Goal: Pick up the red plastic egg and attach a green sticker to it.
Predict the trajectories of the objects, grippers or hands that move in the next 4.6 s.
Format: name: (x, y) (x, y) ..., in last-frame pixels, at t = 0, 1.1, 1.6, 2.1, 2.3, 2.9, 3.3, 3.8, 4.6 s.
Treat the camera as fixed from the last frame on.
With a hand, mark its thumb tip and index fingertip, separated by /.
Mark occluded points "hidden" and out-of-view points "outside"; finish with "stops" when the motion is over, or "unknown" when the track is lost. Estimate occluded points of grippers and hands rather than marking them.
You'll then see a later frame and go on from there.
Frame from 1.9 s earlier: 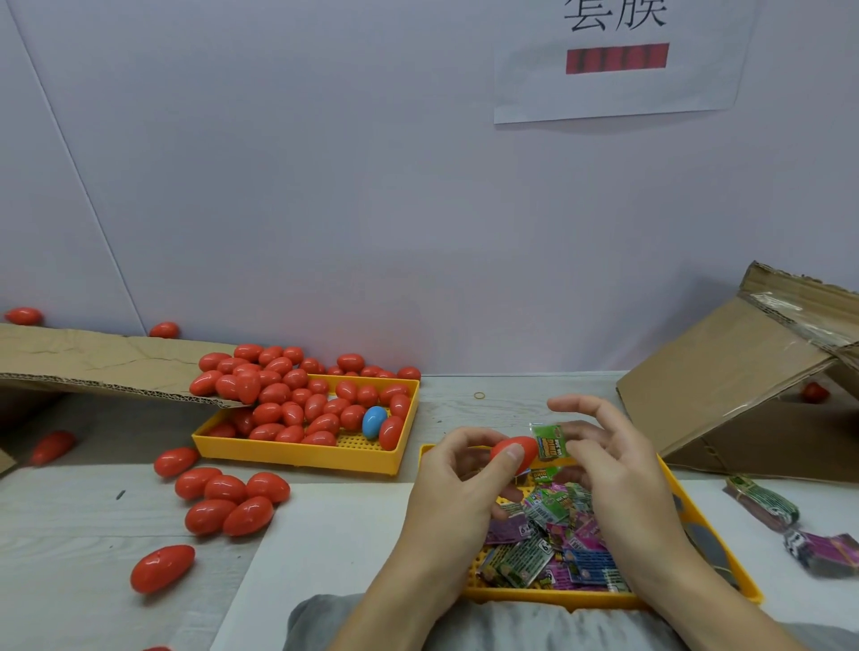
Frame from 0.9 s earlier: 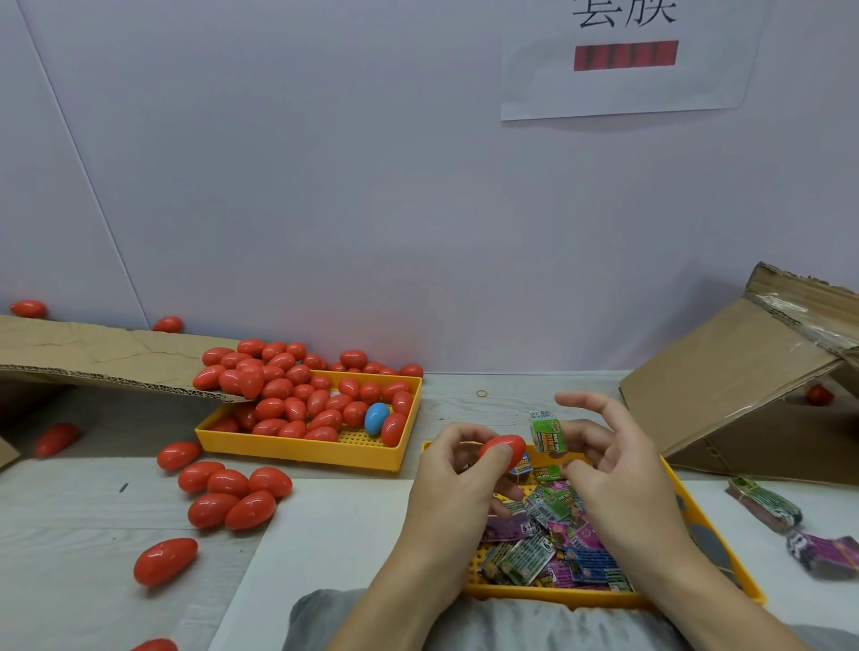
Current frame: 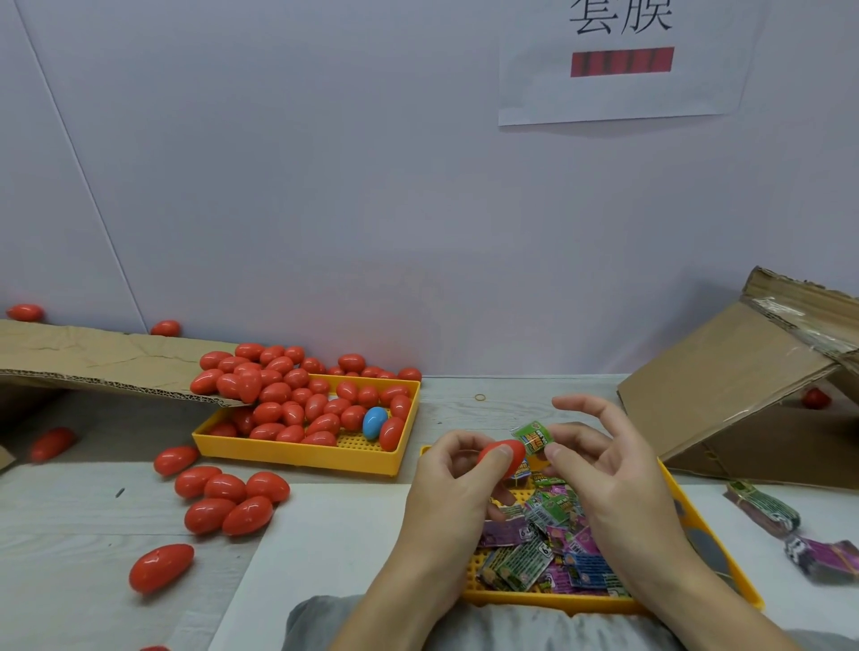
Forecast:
green sticker sleeve: (533, 438) (524, 439) (528, 440) (528, 445) (530, 449) (530, 450) (529, 450) (518, 444) (508, 433)
left hand: (509, 446)/(504, 450) (525, 462)/(507, 443) (532, 473)/(509, 443) (536, 475)/(512, 445) (544, 479)/(516, 446) (546, 479)/(518, 442) (544, 480)/(519, 441) (535, 465)/(521, 441) (507, 449)/(490, 426)
right hand: (541, 444)/(549, 404) (527, 457)/(537, 418) (534, 437)/(535, 428) (532, 442)/(536, 421) (531, 441)/(539, 418) (532, 441)/(538, 420) (532, 442)/(535, 420) (524, 459)/(524, 420) (518, 460)/(521, 424)

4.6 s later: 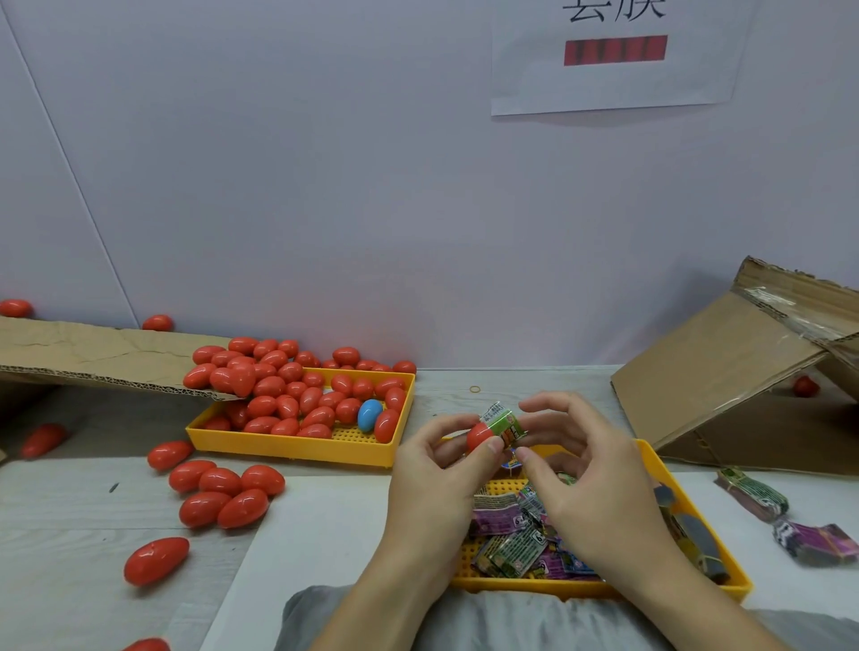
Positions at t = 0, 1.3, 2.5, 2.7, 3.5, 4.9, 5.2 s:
red plastic egg: (486, 436) (511, 458) (489, 450) (495, 449) (509, 449) (503, 439) (503, 439)
green sticker sleeve: (502, 423) (524, 442) (497, 431) (501, 434) (506, 435) (499, 430) (497, 437)
left hand: (501, 439)/(484, 416) (534, 471)/(515, 432) (481, 423)/(497, 424) (484, 426)/(496, 425) (508, 427)/(502, 431) (523, 428)/(521, 430) (518, 435)/(524, 463)
right hand: (512, 449)/(515, 413) (524, 437)/(526, 413) (511, 445)/(522, 409) (487, 471)/(506, 412) (483, 478)/(500, 412) (491, 462)/(492, 414) (496, 465)/(491, 419)

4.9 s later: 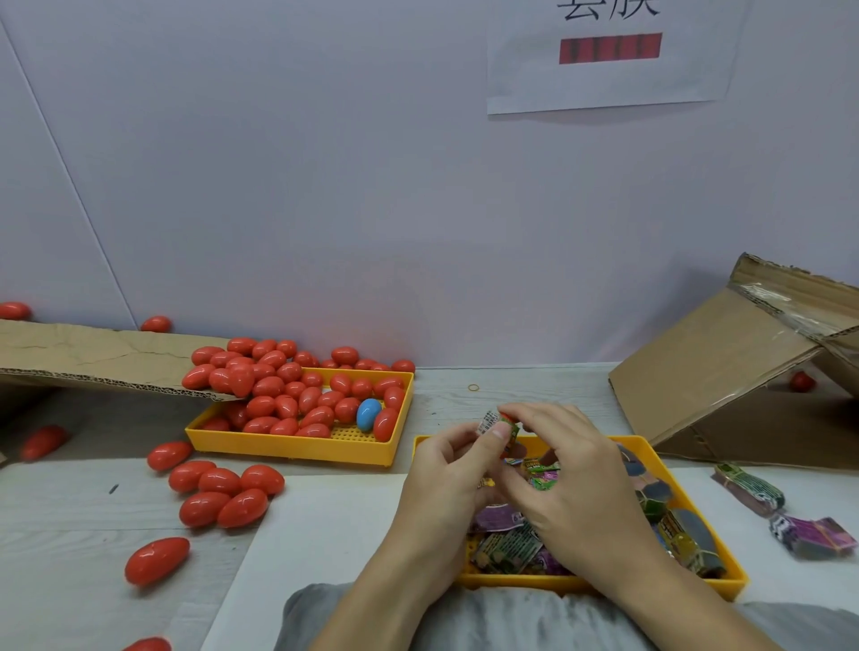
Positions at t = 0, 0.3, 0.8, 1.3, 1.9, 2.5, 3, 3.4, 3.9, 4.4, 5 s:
left hand: (520, 425)/(518, 428) (516, 432)/(522, 460) (494, 416)/(523, 428) (487, 417)/(519, 438) (497, 424)/(524, 442) (492, 424)/(517, 433) (489, 426)/(513, 432) (495, 426)/(518, 438) (489, 418)/(520, 437) (486, 418)/(512, 440) (506, 426)/(511, 451)
right hand: (489, 459)/(489, 412) (493, 463)/(488, 417) (485, 461)/(485, 414) (480, 467)/(481, 411) (485, 467)/(478, 419) (502, 460)/(487, 409) (505, 452)/(491, 400) (504, 456)/(489, 406) (504, 449)/(489, 399) stops

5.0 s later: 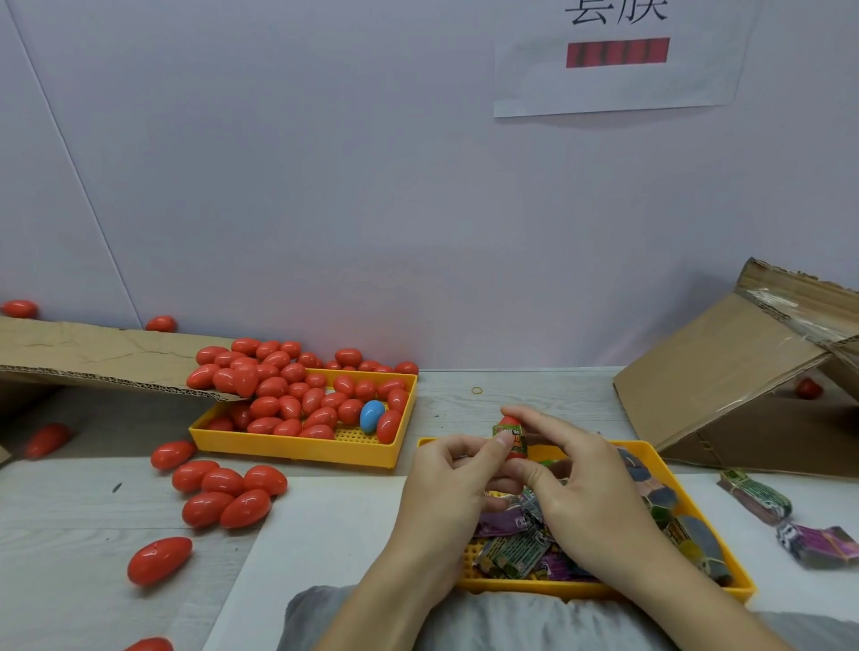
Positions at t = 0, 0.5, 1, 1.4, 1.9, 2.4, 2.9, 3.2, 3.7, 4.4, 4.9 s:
red plastic egg: (510, 438) (508, 434) (509, 432) (468, 423) (492, 426) (508, 433) (519, 398) (526, 370) (619, 349) outside hidden
green sticker sleeve: (511, 438) (508, 433) (509, 432) (465, 428) (492, 430) (507, 426) (516, 394) (523, 366) (616, 342) outside hidden
left hand: (512, 429)/(517, 454) (505, 418)/(537, 445) (499, 426)/(519, 442) (484, 426)/(455, 428) (505, 434)/(488, 432) (485, 431)/(509, 437) (469, 427)/(495, 433) (470, 426)/(498, 436) (455, 430)/(485, 440) (473, 428)/(504, 440) (399, 423)/(414, 422)
right hand: (508, 453)/(500, 398) (499, 457)/(498, 408) (503, 452)/(500, 405) (533, 430)/(524, 413) (513, 428)/(502, 419) (486, 456)/(498, 410) (515, 388)/(501, 392) (524, 362)/(506, 362) (616, 344)/(606, 344) (565, 374)/(545, 379) (504, 447)/(488, 469)

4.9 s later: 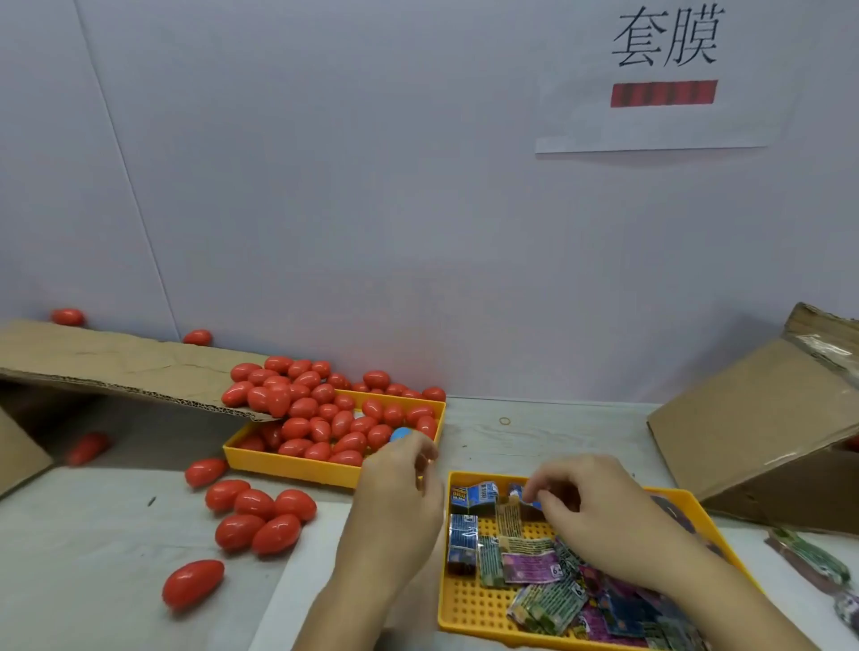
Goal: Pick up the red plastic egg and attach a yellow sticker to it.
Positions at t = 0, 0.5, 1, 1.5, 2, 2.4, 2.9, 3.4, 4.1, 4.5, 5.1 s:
red plastic egg: (416, 458) (416, 458) (431, 426) (518, 456) (514, 455) (514, 453) (518, 456) (524, 464) (519, 451) (504, 445) (460, 453)
left hand: (429, 457)/(446, 457) (393, 446)/(425, 432) (437, 434)/(426, 419) (499, 418)/(548, 476) (497, 440)/(508, 449) (492, 441)/(509, 446) (499, 439)/(534, 457) (525, 461)/(557, 463) (516, 449)/(503, 446) (512, 438)/(513, 434) (458, 439)/(469, 442)
right hand: (536, 489)/(520, 511) (540, 481)/(526, 494) (536, 474)/(519, 481) (506, 474)/(500, 427) (503, 472)/(504, 423) (507, 473)/(503, 422) (496, 480)/(503, 422) (490, 488)/(493, 421) (505, 472)/(505, 408) (517, 458)/(503, 405) (499, 500)/(492, 473)

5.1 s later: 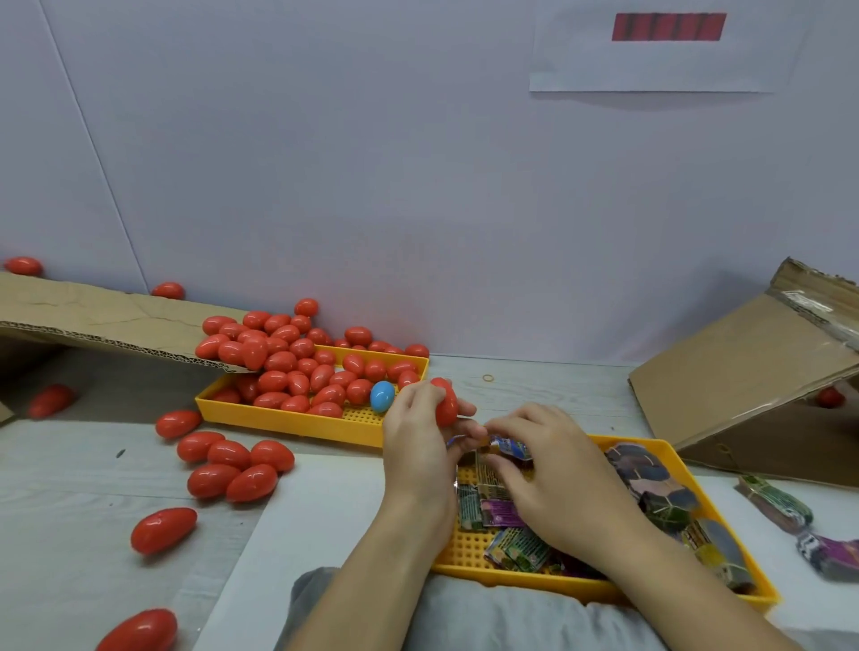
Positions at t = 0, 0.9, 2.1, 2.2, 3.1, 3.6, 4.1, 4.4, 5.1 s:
red plastic egg: (443, 401) (466, 415) (452, 413) (453, 413) (477, 426) (466, 420) (472, 422) (481, 428) (472, 425)
yellow sticker sleeve: (489, 471) (516, 422) hidden hidden (520, 419) (511, 410) (516, 421) (541, 417) (527, 412)
left hand: (441, 388)/(452, 391) (504, 400)/(504, 405) (485, 386)/(492, 409) (487, 388)/(493, 410) (519, 412)/(522, 425) (506, 403)/(505, 429) (511, 402)/(506, 432) (533, 415)/(531, 436) (515, 410)/(519, 427)
right hand: (481, 448)/(475, 422) (529, 400)/(527, 406) (486, 486)/(484, 479) (479, 492)/(478, 484) (532, 392)/(514, 425) (536, 389)/(518, 400) (522, 399)/(511, 412) (545, 396)/(535, 412) (534, 397)/(526, 415)

